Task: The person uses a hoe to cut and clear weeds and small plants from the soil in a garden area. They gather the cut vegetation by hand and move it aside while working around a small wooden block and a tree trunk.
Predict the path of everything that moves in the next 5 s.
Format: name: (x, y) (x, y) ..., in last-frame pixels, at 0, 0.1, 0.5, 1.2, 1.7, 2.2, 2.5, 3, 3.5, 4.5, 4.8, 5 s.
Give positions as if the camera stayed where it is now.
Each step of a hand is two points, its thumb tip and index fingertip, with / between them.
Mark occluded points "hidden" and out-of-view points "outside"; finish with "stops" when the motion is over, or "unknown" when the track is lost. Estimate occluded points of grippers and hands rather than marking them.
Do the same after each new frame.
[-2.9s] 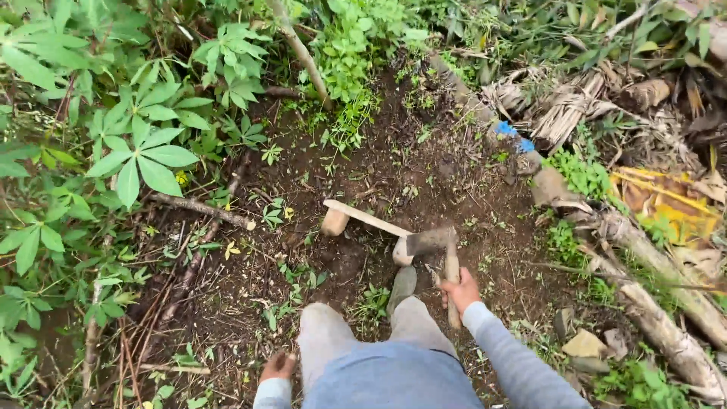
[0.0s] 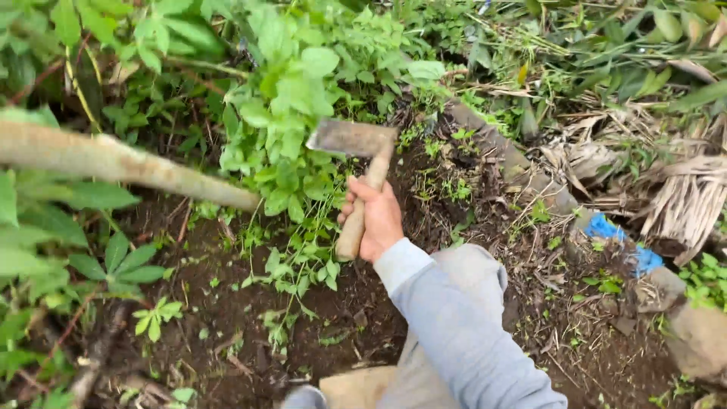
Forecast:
small wooden-handled hoe: (375, 173) (369, 186) (376, 245) (405, 206) (398, 232) (428, 214) (403, 222) (398, 211) (391, 206) (391, 201) (372, 205) (399, 195)
bunch of leafy green weeds: (307, 244) (307, 244) (307, 244) (345, 229) (341, 237) (336, 235) (332, 230) (330, 235) (324, 232) (320, 241) (322, 243) (310, 250)
right hand: (352, 178)/(360, 177) (344, 192)/(353, 191) (356, 242)/(369, 242) (382, 211)/(392, 211) (377, 236)/(383, 239) (393, 227)/(404, 229) (379, 238)/(389, 238) (378, 227)/(387, 225) (369, 222)/(379, 221) (368, 220)/(378, 215) (360, 226)/(370, 220) (372, 221)/(383, 216)

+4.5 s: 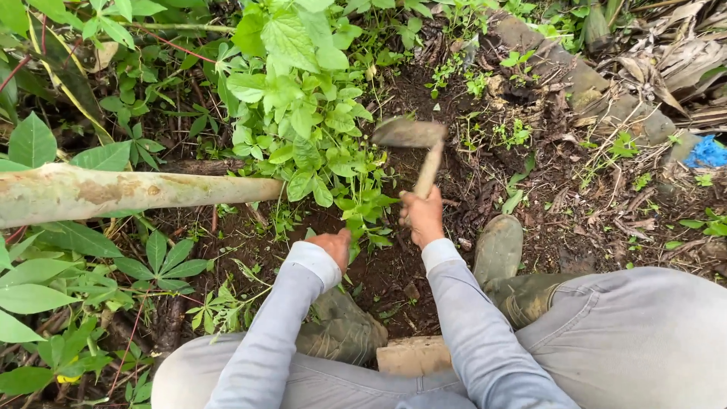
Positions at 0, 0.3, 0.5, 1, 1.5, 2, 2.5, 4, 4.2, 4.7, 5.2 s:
small wooden-handled hoe: (429, 166) (407, 172) (439, 157) (447, 171) (439, 171) (419, 184) (415, 189) (473, 156) (423, 180) (419, 177) (469, 167)
bunch of leafy green weeds: (352, 225) (355, 227) (344, 236) (337, 244) (334, 242) (340, 248) (323, 253) (364, 266) (361, 263) (369, 267) (325, 260)
left hand: (338, 250)/(339, 252) (338, 250)/(341, 247) (340, 260)/(344, 255) (336, 268)/(340, 257) (335, 259)/(340, 250) (342, 271)/(344, 267) (359, 286)/(350, 281) (410, 263)/(411, 258) (399, 264)/(394, 247) (406, 269)/(404, 259) (338, 265)/(353, 253)
right hand: (404, 192)/(415, 185) (396, 201)/(406, 190) (409, 194)/(422, 185) (412, 201)/(424, 195) (403, 200)/(416, 192) (412, 229)/(420, 215) (402, 228)/(414, 211) (437, 198)/(448, 191) (421, 220)/(427, 205) (417, 218)/(423, 202) (464, 195)/(446, 205)

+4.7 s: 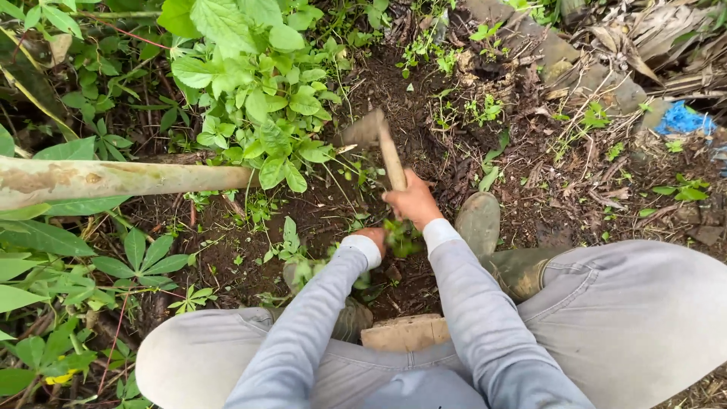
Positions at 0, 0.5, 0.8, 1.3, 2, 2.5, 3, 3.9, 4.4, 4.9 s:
small wooden-handled hoe: (387, 153) (433, 139) (393, 151) (404, 141) (409, 134) (409, 120) (364, 167) (344, 112) (347, 124) (341, 132)
bunch of leafy green weeds: (346, 248) (299, 241) (294, 238) (291, 228) (287, 233) (279, 238) (242, 174) (281, 225) (271, 243) (264, 252)
left hand: (383, 248)/(382, 238) (312, 246)/(328, 234) (310, 239)/(325, 226) (312, 228)/(325, 214) (310, 232)/(319, 226) (307, 232)/(311, 230) (284, 150)/(323, 101) (306, 205)/(305, 204) (307, 216)/(306, 216) (310, 224)/(309, 225)
right hand: (388, 194)/(394, 179) (430, 168)/(412, 179) (415, 172)/(395, 186) (421, 160)/(400, 174) (418, 163)/(397, 175) (379, 149)/(382, 152) (352, 207)/(359, 195) (343, 174)/(353, 164) (343, 182)/(351, 175) (342, 193)/(349, 185)

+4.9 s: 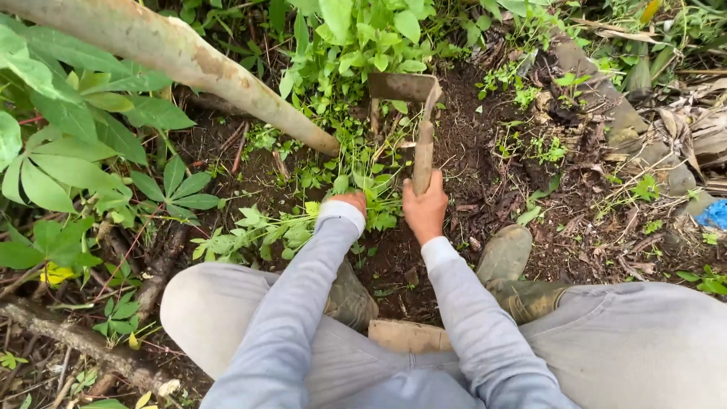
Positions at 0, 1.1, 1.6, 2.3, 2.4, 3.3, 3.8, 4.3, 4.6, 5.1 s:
small wooden-handled hoe: (425, 131) (413, 149) (401, 127) (394, 160) (391, 169) (438, 156) (419, 147) (445, 128) (404, 170) (409, 210)
bunch of leafy green weeds: (307, 222) (304, 233) (314, 224) (330, 207) (328, 212) (327, 203) (321, 197) (321, 200) (326, 206) (327, 260)
left hand: (358, 208)/(354, 210) (343, 220)/(347, 212) (340, 210)/(344, 187) (345, 209)/(336, 188) (347, 213)/(346, 205) (359, 197)/(383, 167) (351, 189)/(359, 186) (347, 196)/(360, 189) (355, 211)/(366, 204) (361, 269)/(367, 260)
right hand: (405, 188)/(414, 183) (395, 206)/(406, 199) (391, 180)/(401, 177) (383, 208)/(396, 198) (388, 219)/(399, 210) (416, 204)/(429, 202) (398, 198)/(411, 196) (405, 184)/(419, 181) (395, 220)/(403, 208) (403, 256)/(410, 246)

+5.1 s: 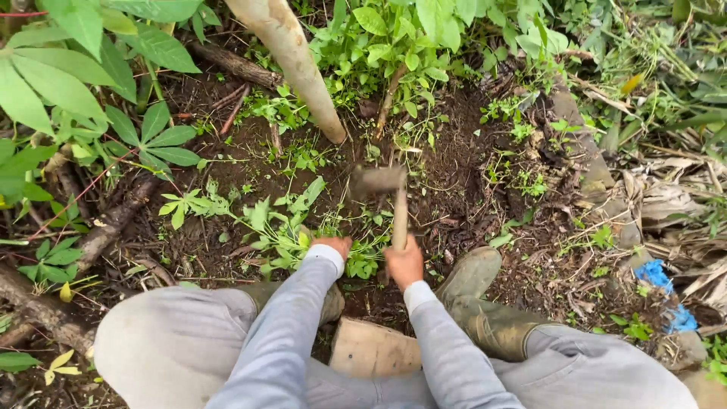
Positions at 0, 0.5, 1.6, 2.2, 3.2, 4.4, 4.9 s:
small wooden-handled hoe: (399, 204) (454, 220) (405, 197) (338, 196) (332, 197) (459, 244) (425, 234)
bunch of leafy green weeds: (304, 239) (309, 220) (284, 190) (260, 241) (258, 229) (312, 234) (307, 229)
left hand: (338, 253)/(345, 246) (326, 240)/(350, 214) (311, 183)/(320, 160) (289, 233)/(294, 228) (278, 222)/(292, 207) (354, 244)/(369, 238) (339, 240)/(375, 224)
right hand: (384, 248)/(392, 240) (407, 249)/(415, 247) (370, 242)/(380, 242) (335, 243)/(346, 237) (335, 236)/(353, 230) (415, 247)/(421, 252) (382, 257)/(391, 256)

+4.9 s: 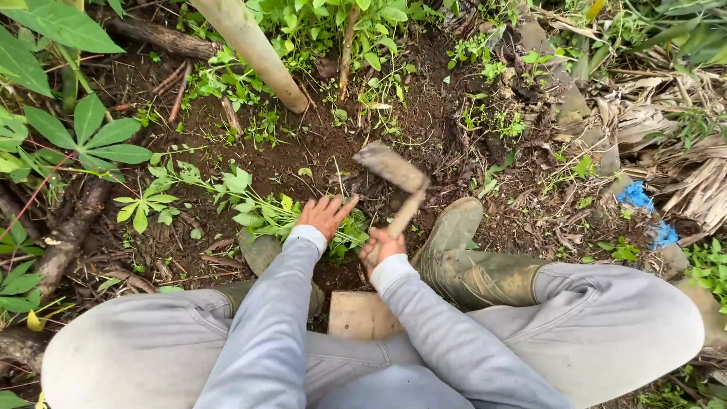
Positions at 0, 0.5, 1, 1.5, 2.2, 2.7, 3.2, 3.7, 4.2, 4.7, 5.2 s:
small wooden-handled hoe: (410, 201) (359, 222) (386, 174) (476, 37) (438, 64) (412, 67) (419, 62) (441, 62) (468, 40) (421, 75) (445, 96)
bunch of leafy green weeds: (286, 216) (277, 210) (283, 204) (295, 166) (323, 123) (322, 93) (316, 47) (318, 76) (319, 87) (326, 99) (304, 166)
left hand: (322, 222)/(357, 199) (347, 213)/(351, 205) (322, 202)/(322, 182) (335, 169)/(331, 135) (336, 135)/(341, 97) (364, 87)/(403, 58) (368, 63)/(355, 67) (357, 92)/(349, 89) (357, 98)/(349, 98) (360, 111)/(357, 107) (333, 159)/(327, 171)
right hand: (369, 232)/(379, 230) (341, 263)/(351, 255) (363, 205)/(369, 213) (455, 72)/(460, 80) (421, 81)/(421, 84) (397, 89)/(398, 93) (407, 92)/(409, 91) (421, 85)/(423, 90) (435, 72)/(438, 76) (418, 108)/(421, 105) (429, 131)/(434, 128)

